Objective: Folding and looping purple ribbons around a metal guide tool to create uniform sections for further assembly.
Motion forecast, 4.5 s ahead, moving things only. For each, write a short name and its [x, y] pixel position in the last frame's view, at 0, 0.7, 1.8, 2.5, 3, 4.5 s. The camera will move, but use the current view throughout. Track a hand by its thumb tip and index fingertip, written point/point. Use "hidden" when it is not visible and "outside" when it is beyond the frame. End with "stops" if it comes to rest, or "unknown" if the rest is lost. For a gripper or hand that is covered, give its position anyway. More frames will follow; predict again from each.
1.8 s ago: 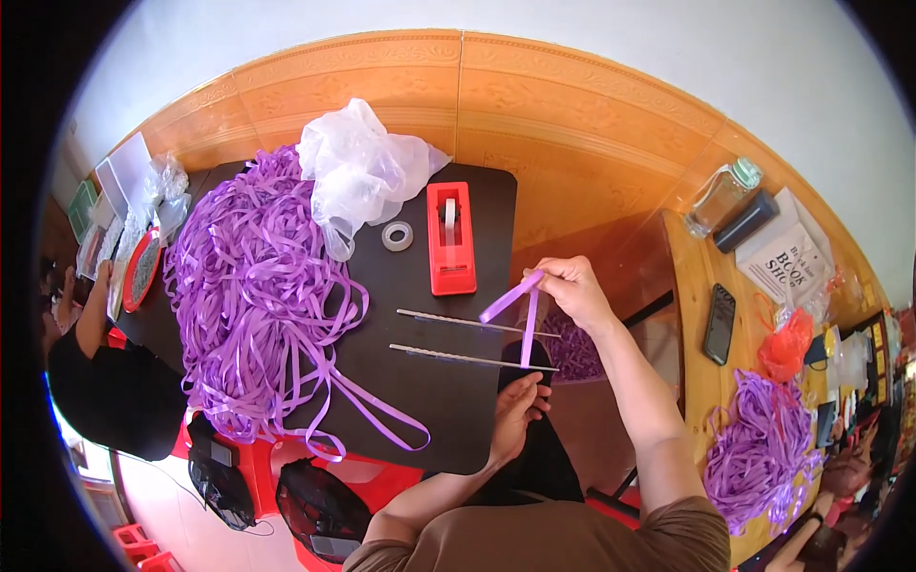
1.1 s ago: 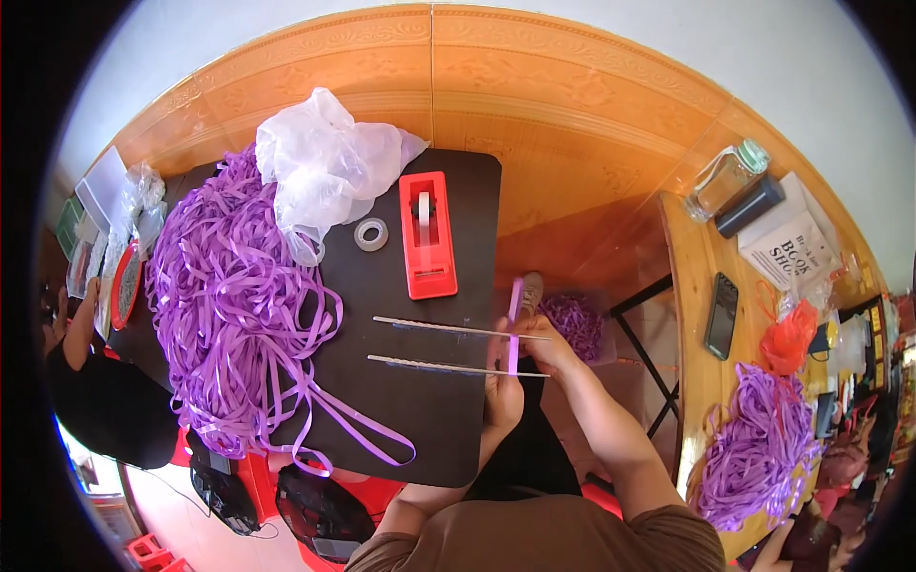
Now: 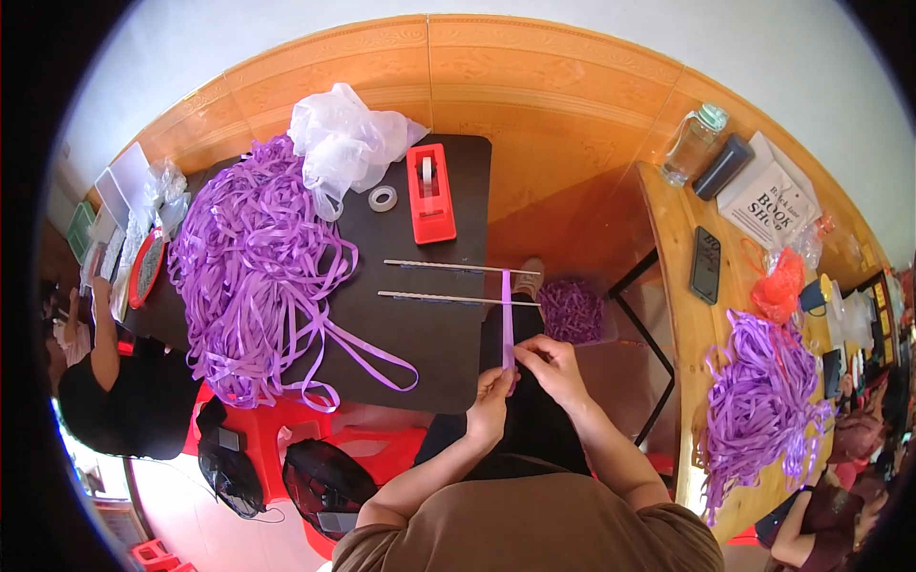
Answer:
purple ribbon: [507, 323] [505, 324] [505, 285] stops
left hand: [507, 373]/[513, 371] [502, 395]/[501, 397] [516, 380]/[518, 360] [506, 292]/[498, 275] [506, 301]/[508, 286] [457, 293]/[512, 304]
right hand: [520, 352]/[519, 355] [501, 359]/[495, 368] [523, 283]/[522, 271] [508, 280]/[506, 284] [514, 320]/[511, 302] [558, 287]/[551, 288]

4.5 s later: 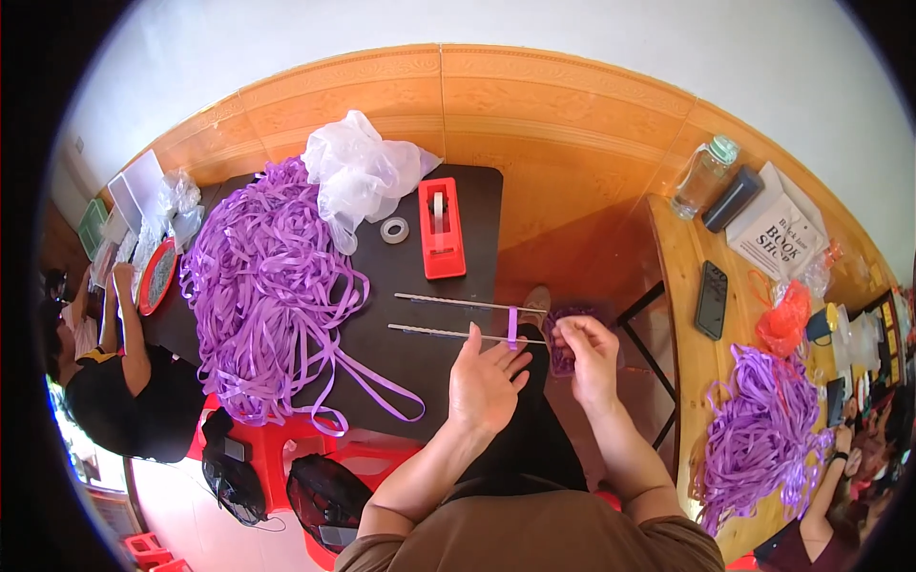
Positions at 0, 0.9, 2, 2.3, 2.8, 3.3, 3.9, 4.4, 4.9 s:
left hand: [467, 329]/[521, 339] [478, 327]/[532, 339] [474, 335]/[527, 344] [473, 336]/[527, 343] [474, 338]/[526, 345] [475, 339]/[526, 344] [479, 341]/[525, 344] stops
right hand: [566, 325]/[560, 326] [445, 227]/[445, 234] [527, 302]/[535, 308] [527, 330]/[536, 329] [520, 333]/[534, 329] [517, 332]/[534, 333] [520, 337]/[531, 332] [541, 333]/[537, 335] [522, 332]/[518, 334]

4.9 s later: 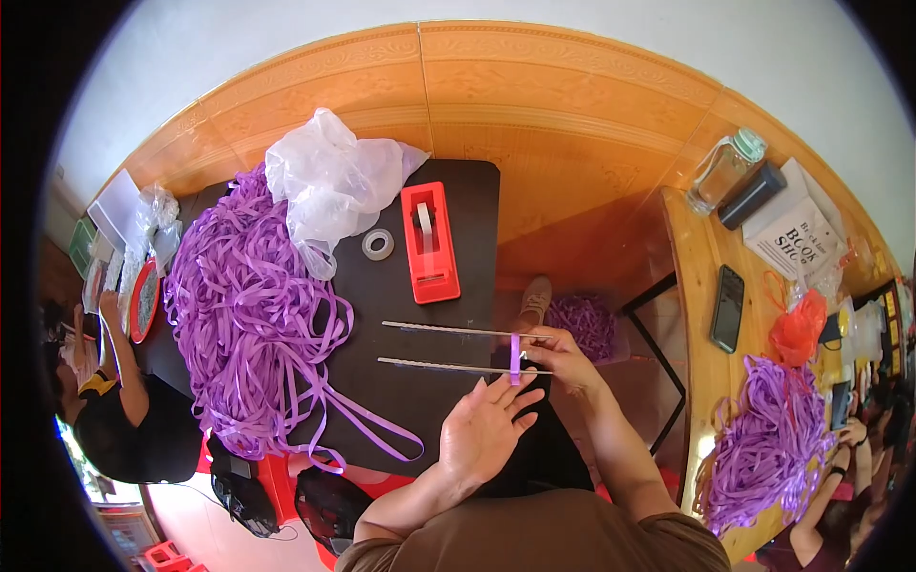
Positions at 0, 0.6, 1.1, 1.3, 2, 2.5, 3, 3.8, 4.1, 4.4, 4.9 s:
right hand: [523, 351]/[518, 352] [538, 355]/[534, 360] [511, 352]/[502, 354] [507, 350]/[503, 355] [525, 351]/[523, 311] [522, 350]/[519, 310] [521, 351]/[520, 310] [529, 338]/[506, 312] [519, 336]/[501, 310] [517, 350]/[509, 313] [516, 346]/[518, 311]

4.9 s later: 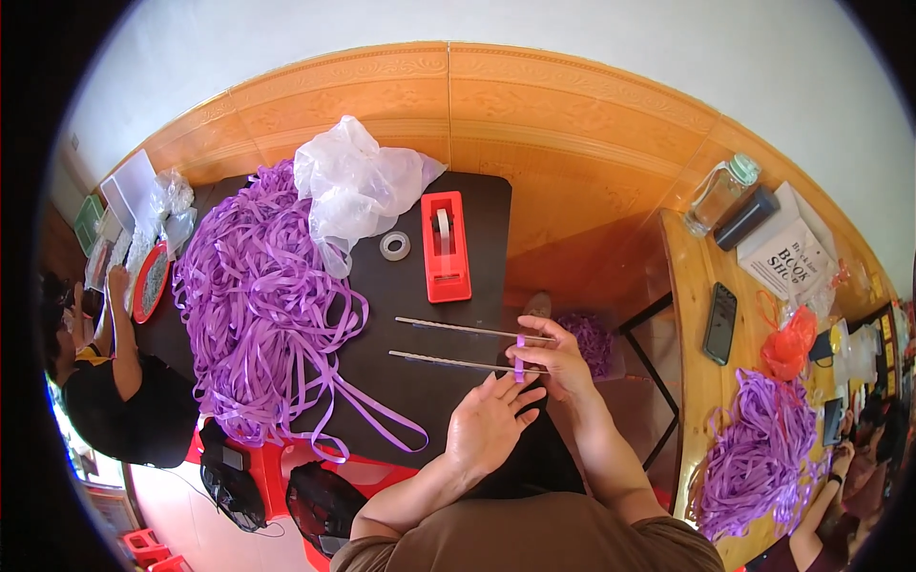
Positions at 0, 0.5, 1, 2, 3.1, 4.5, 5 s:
purple ribbon: [520, 357] [516, 361] [604, 351] hidden hidden hidden hidden
purple ribbon: [376, 413] [376, 413] [376, 413] [372, 398] [319, 329] [584, 478] [546, 432]
left hand: [486, 377]/[527, 373] [496, 384]/[528, 374] [545, 453]/[567, 436] [455, 448]/[450, 443] [271, 339]/[272, 327] [231, 294]/[232, 270] [520, 427]/[525, 432]
right hand: [520, 349]/[522, 318] [516, 341]/[519, 330] [603, 331]/[603, 324] [432, 385]/[417, 375] [358, 339]/[340, 338] [645, 439]/[649, 439] [588, 428]/[586, 410]

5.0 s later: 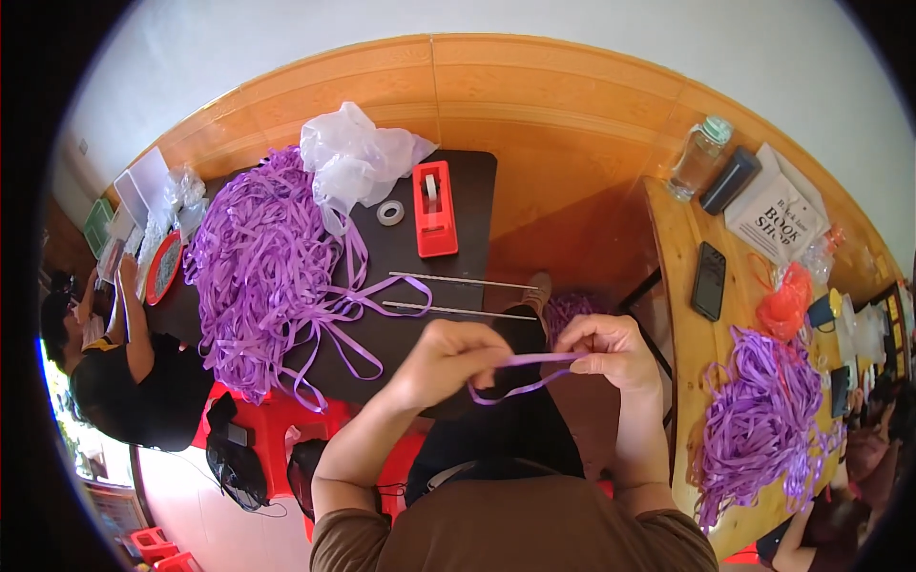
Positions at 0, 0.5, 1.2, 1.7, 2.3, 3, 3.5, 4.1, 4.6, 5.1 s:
purple ribbon: [527, 366] [529, 370] [530, 373] [536, 380] [555, 369] [533, 355] [520, 371] [514, 367] [534, 399] [528, 396]
left hand: [500, 358]/[506, 364] [496, 421]/[505, 385] [534, 390]/[539, 392] [533, 405]/[546, 400] [542, 399]/[551, 387] [507, 394]/[520, 371] [461, 382]/[475, 368] [488, 318]/[499, 291] [532, 389]/[540, 392] [526, 400]/[519, 406]
right hand: [571, 365]/[566, 345] [572, 375]/[569, 364] [551, 391]/[547, 381] [565, 375]/[556, 368] [565, 347]/[566, 336] [555, 344]/[555, 347] [570, 353]/[570, 354] [539, 436]/[541, 429] [549, 396]/[550, 380] [539, 408]/[539, 393]

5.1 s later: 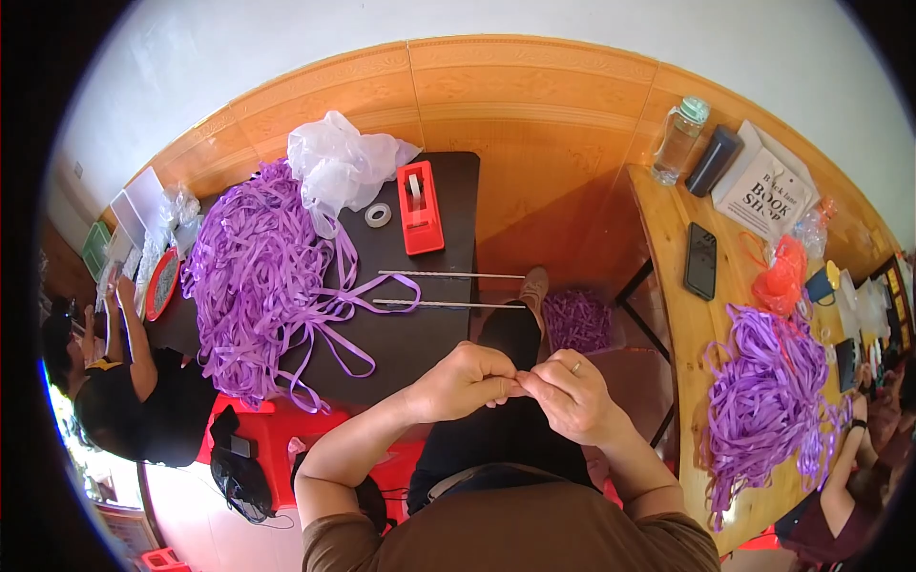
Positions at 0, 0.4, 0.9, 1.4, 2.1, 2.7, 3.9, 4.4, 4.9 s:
purple ribbon: [517, 380] [534, 390] [495, 327] [487, 353] [490, 366] [480, 363] [516, 378] [514, 375] [527, 384]
left hand: [517, 387]/[511, 394] [482, 373]/[484, 379] [251, 310]/[258, 304] [248, 341]/[255, 337] [243, 349]/[250, 345] [250, 342]/[254, 336] [517, 402]/[523, 394] [516, 407]/[518, 403] [515, 398]/[516, 393]
right hand: [532, 394]/[528, 378] [589, 364]/[586, 355] [718, 328]/[714, 322] [717, 339]/[716, 332] [707, 348]/[707, 340] [710, 355]/[709, 347] [546, 397]/[536, 392] [543, 404]/[528, 396] [542, 402]/[536, 379]

